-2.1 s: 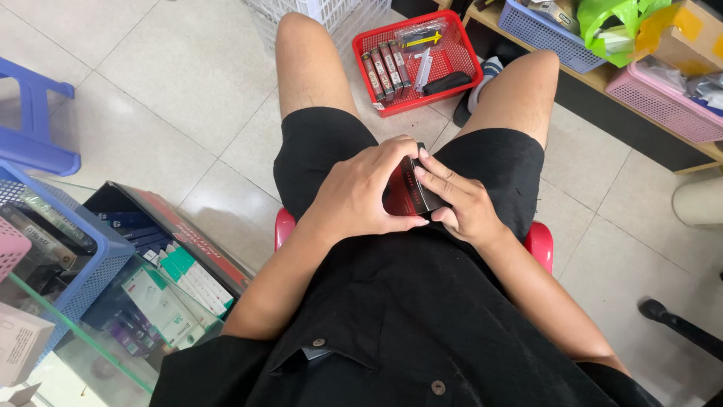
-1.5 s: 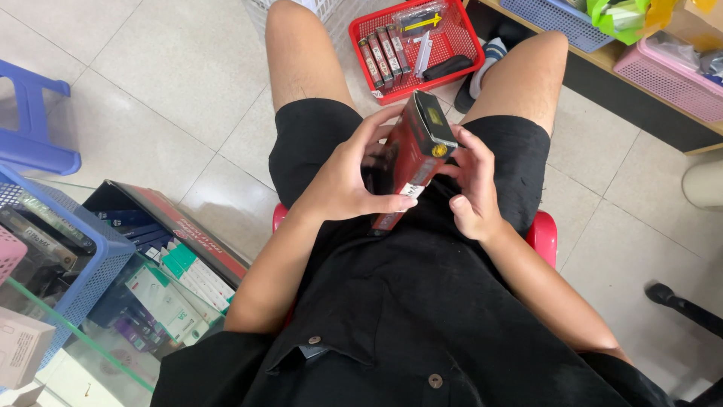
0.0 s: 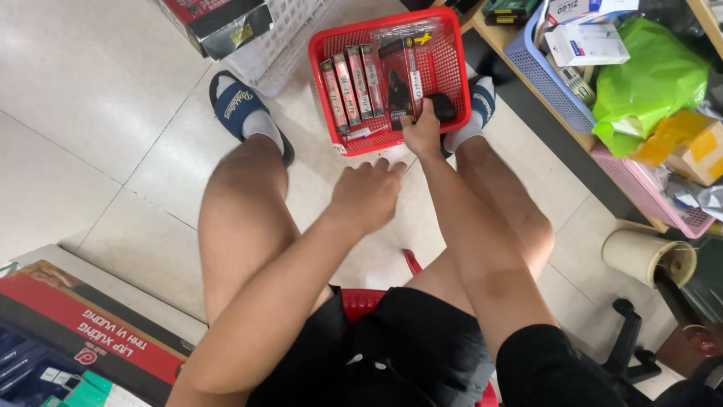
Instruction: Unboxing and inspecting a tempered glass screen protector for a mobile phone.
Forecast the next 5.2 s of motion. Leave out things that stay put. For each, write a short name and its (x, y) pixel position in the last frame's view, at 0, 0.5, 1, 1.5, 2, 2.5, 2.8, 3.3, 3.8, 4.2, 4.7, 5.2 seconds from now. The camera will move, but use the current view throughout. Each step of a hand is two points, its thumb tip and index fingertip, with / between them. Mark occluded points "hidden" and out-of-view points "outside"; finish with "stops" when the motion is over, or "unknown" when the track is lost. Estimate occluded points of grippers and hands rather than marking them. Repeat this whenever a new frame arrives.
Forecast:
red and black screen protector box: (401, 81) (376, 61) (378, 72) (386, 84) (394, 95) (403, 106) stops
red and black screen protector box: (215, 20) (215, 20) (215, 20) (215, 20) outside (394, 304) outside outside outside outside outside outside
plain white paper sleeve: hidden hidden hidden hidden hidden hidden hidden hidden hidden hidden outside (477, 393)
left hand: (388, 190)/(396, 171) (386, 213)/(393, 187) (387, 212)/(391, 190) (407, 227)/(417, 209) (420, 199)/(416, 177) outside outside outside outside outside outside outside
right hand: (403, 115)/(417, 99) (374, 92)/(386, 73) (368, 105)/(388, 77) (285, 106)/(249, 28) (284, 50)/outside (468, 316)/(469, 278) outside outside outside outside outside outside/(524, 394)

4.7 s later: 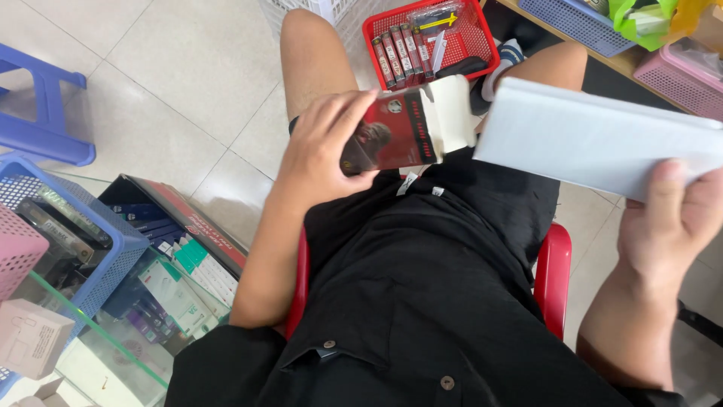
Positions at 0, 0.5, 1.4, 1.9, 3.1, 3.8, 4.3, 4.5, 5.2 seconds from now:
red and black screen protector box: (390, 132) (332, 155) (320, 171) stops
plain white paper sleeve: (599, 140) (513, 207) (525, 196) (466, 227) (468, 225) (465, 223) (447, 233) (444, 233) (423, 219)
stack of white paper sleeves: (604, 99) (497, 174) (518, 217) stops
left hand: (373, 166)/(375, 92) (332, 203)/(321, 124) (456, 249)/(498, 176) (463, 266)/(513, 235) (451, 265)/(491, 215) (417, 270)/(499, 224) (437, 267)/(477, 233) (438, 264)/(472, 237) (378, 215)/(457, 192)
right hand: (660, 164)/(659, 141) (556, 205)/(559, 195) (568, 191)/(583, 184) (512, 196)/(516, 187) (504, 236)/(499, 225) (504, 231)/(511, 212) (489, 230)/(491, 213) (476, 232)/(475, 213) outside/(695, 92)

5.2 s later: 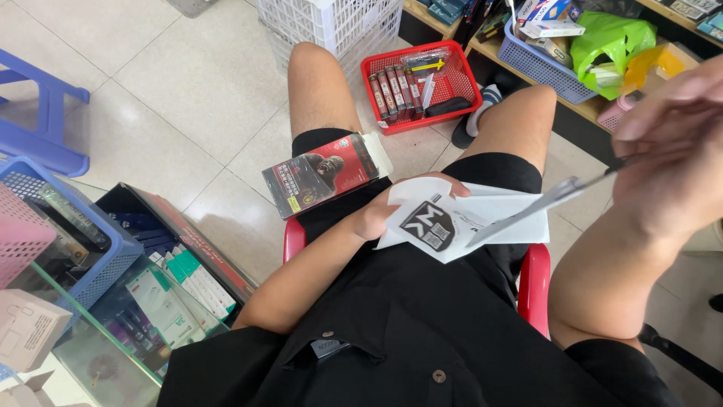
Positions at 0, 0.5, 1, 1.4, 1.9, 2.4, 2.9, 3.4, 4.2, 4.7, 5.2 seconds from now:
plain white paper sleeve: (420, 220) (412, 226) (431, 202) (415, 217) (392, 248) (394, 238) (394, 235) (395, 239) (403, 253) (415, 272) (406, 203)
black glass screen protector: (554, 199) (475, 182) (470, 216) (457, 205) (421, 161) (420, 163) (425, 166) (427, 169) (448, 194) (472, 218) (594, 171)
translucent printed inner sleeve: (514, 217) (446, 252) (417, 264) (408, 272) (398, 254) (400, 247) (404, 245) (406, 246) (416, 266) (419, 284) (399, 252)
left hand: (381, 212)/(450, 200) (414, 190)/(471, 180) (427, 209)/(476, 198) (408, 210)/(469, 226) (384, 168)/(447, 169) (383, 165)/(431, 174) (391, 166)/(422, 173) (393, 169)/(426, 180) (413, 186)/(454, 197) (440, 208)/(468, 252) (387, 154)/(454, 162)
right hand: (679, 119)/(642, 119) (505, 122)/(501, 126) (534, 152)/(526, 164) (518, 144)/(515, 155) (410, 262)/(400, 226) (401, 266)/(383, 218) (423, 259)/(389, 215) (432, 262)/(395, 216) (474, 225)/(442, 180) (539, 192)/(510, 138) (677, 147)/(665, 143)

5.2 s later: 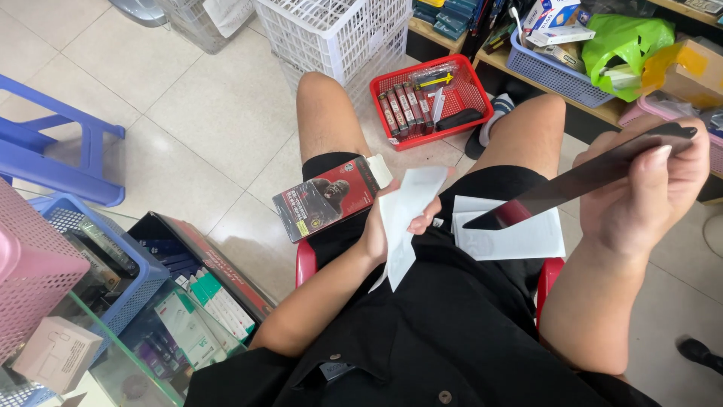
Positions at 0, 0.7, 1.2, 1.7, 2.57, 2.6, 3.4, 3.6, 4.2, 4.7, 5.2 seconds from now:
plain white paper sleeve: (404, 217) (428, 177) (439, 214) (460, 238) (453, 237) (453, 237) (454, 243) (454, 242) (455, 249) stops
black glass screen protector: (578, 179) (467, 220) (505, 222) (592, 203) (593, 202) (591, 202) (580, 209) (572, 204) (564, 214) (577, 212) (562, 212)
translucent printed inner sleeve: (400, 266) hidden hidden (471, 229) (464, 227) (464, 228) (469, 233) (472, 229) (469, 239) (474, 244) (475, 242)
left hand: (382, 171)/(450, 174) (411, 195)/(400, 158) (430, 205)/(437, 200) (451, 232)/(453, 220) (449, 229)/(452, 221) (449, 230)/(451, 222) (453, 233)/(452, 223) (451, 232)/(451, 224) (458, 239)/(455, 223) (457, 239)/(456, 225) (453, 233)/(455, 220)
right hand: (656, 152)/(649, 147) (464, 215)/(463, 202) (525, 206)/(526, 196) (681, 224)/(679, 202) (684, 213)/(678, 195) (679, 213)/(677, 194) (659, 224)/(709, 191) (643, 215)/(672, 196) (624, 206)/(646, 203) (637, 201)/(655, 193) (608, 205)/(632, 197)

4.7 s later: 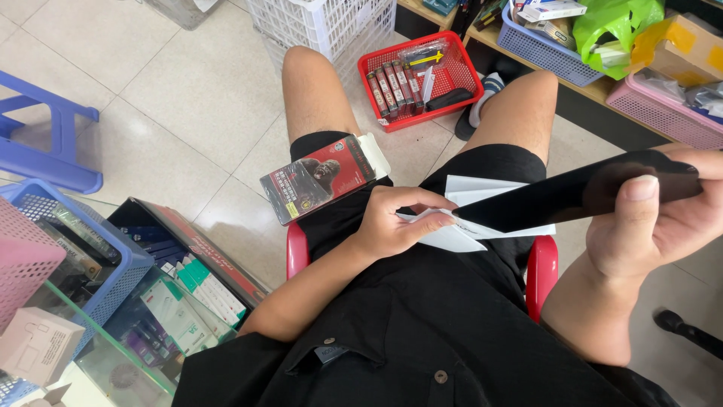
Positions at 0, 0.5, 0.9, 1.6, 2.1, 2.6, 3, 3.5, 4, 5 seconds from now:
plain white paper sleeve: (447, 233) (447, 231) (448, 228) (453, 230) (448, 223) (447, 212) (452, 207) (448, 205) (456, 218) (418, 185)
black glass screen protector: (574, 192) (559, 192) (531, 197) (497, 191) (492, 178) (491, 159) (461, 165) hidden hidden hidden
translucent printed inner sleeve: (469, 226) (469, 224) (467, 221) (439, 211) (461, 207) (462, 190) (455, 187) (450, 182) (479, 172) (556, 176)
left hand: (451, 222)/(450, 207) (447, 215)/(449, 202) (447, 213)/(447, 201) (455, 220)/(456, 206) (445, 205)/(442, 195) (444, 196)/(442, 190) (436, 189)/(436, 183) (435, 189)/(436, 179) (452, 206)/(453, 174) (432, 192)/(420, 157)
right hand: (637, 179)/(653, 171) (607, 184)/(630, 176) (548, 185)/(584, 171) (497, 200)/(523, 170) (497, 189)/(558, 159) (497, 177)/(548, 136) (478, 194)/(492, 164) (469, 196)/(473, 180) (496, 170)/(503, 151) (635, 168)/(644, 159)

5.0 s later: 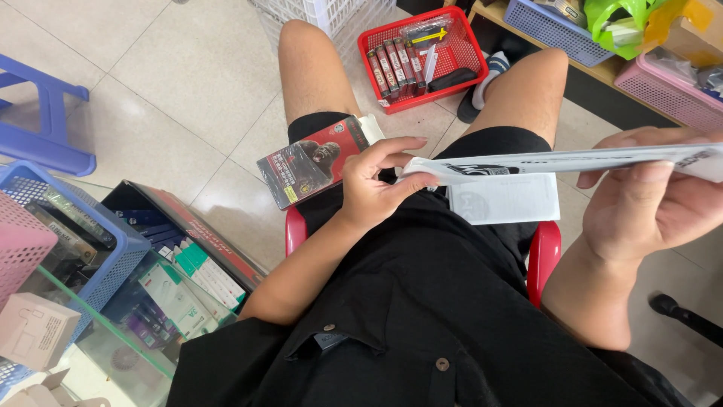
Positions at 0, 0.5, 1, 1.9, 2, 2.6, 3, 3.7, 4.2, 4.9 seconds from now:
red and black screen protector box: (317, 162) (317, 162) (317, 162) (317, 162) (317, 162) (317, 162) (317, 162) (321, 158) (377, 169) (391, 170)
plain white paper sleeve: (419, 172) (421, 177) (433, 182) (430, 180) (432, 181) (435, 182) (433, 182) (486, 194) (544, 198) (486, 186)
translucent printed inner sleeve: (565, 163) (566, 152) (544, 146) (468, 155) (468, 157) (461, 162) (470, 169) hidden hidden hidden
left hand: (433, 179)/(421, 142) (433, 176)/(419, 142) (437, 180)/(429, 144) (430, 176)/(417, 140) (428, 175)/(416, 138) (433, 177)/(421, 141) (433, 178)/(421, 140) (366, 178)/(360, 120) (414, 213)/(423, 126) (420, 214)/(438, 130)
right hand: (650, 155)/(659, 145) (636, 144)/(692, 119) (601, 146)/(660, 128) (477, 163)/(503, 139) (473, 167)/(503, 138) (488, 158)/(526, 122) (455, 197)/(467, 131) (494, 198)/(486, 192) (533, 218)/(518, 189) (481, 199)/(478, 185)

